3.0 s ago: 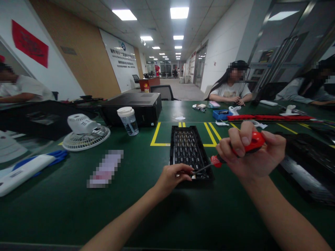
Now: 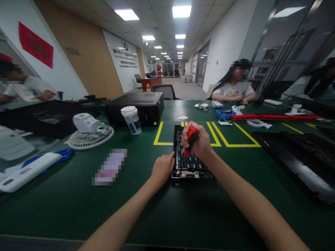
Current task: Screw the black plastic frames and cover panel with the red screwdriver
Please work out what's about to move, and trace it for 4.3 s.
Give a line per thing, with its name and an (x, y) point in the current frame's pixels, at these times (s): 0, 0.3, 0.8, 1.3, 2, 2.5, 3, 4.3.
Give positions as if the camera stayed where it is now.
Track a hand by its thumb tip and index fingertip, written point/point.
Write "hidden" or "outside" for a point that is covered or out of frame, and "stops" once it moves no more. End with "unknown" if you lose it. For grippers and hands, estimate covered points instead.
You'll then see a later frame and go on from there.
red and black screwdriver: (190, 144) (189, 145) (185, 148) (184, 148) (183, 149) (180, 151) (180, 151) (183, 149)
right hand: (194, 125)/(189, 132) (191, 127)/(187, 135) (186, 132)/(182, 140) (189, 131)/(179, 138) (187, 133)/(178, 138) (184, 137)/(178, 139) (183, 137)/(180, 138) (183, 135)/(186, 137)

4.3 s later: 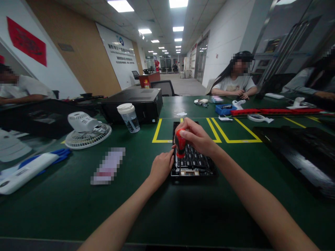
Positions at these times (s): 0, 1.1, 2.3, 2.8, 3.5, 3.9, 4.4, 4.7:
right hand: (181, 132)/(184, 134) (175, 132)/(182, 136) (174, 133)/(186, 138) (172, 137)/(184, 136) (170, 141)/(172, 142) (175, 134)/(178, 134) (184, 128)/(180, 135) (185, 128)/(177, 134)

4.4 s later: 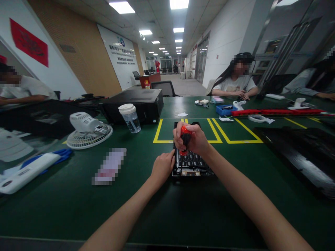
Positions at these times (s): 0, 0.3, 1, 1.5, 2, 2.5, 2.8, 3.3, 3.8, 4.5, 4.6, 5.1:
right hand: (186, 128)/(182, 136) (187, 128)/(179, 134) (187, 128)/(180, 135) (187, 130)/(181, 135) (186, 131)/(182, 134) (186, 132)/(183, 133) (185, 133)/(183, 134) (183, 133)/(183, 135) (182, 133)/(185, 135) (178, 135)/(187, 133) stops

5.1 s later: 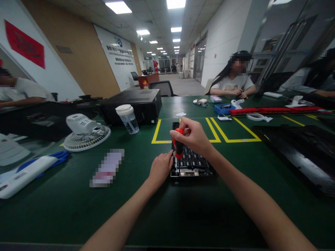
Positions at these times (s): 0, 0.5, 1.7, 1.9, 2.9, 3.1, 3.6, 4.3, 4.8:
right hand: (172, 133)/(183, 134) (171, 131)/(184, 135) (171, 131)/(182, 135) (172, 130)/(179, 132) (176, 131)/(174, 135) (177, 131)/(177, 136) (183, 126)/(177, 136) stops

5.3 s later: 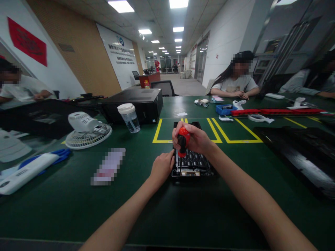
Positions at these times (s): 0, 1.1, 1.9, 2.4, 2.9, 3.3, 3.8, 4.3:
right hand: (186, 127)/(179, 134) (185, 127)/(180, 132) (185, 129)/(184, 131) (182, 129)/(184, 131) (178, 131)/(186, 132) (176, 131)/(188, 132) (176, 130)/(189, 133) (178, 128)/(192, 133)

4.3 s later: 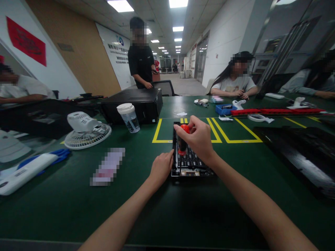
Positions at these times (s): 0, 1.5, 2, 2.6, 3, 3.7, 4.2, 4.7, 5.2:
right hand: (177, 127)/(191, 133) (182, 128)/(184, 132) (187, 126)/(180, 134) (185, 128)/(178, 135) (184, 130)/(177, 136) (184, 131)/(178, 134) (183, 131)/(181, 132) (182, 132)/(183, 132) (180, 132)/(187, 132)

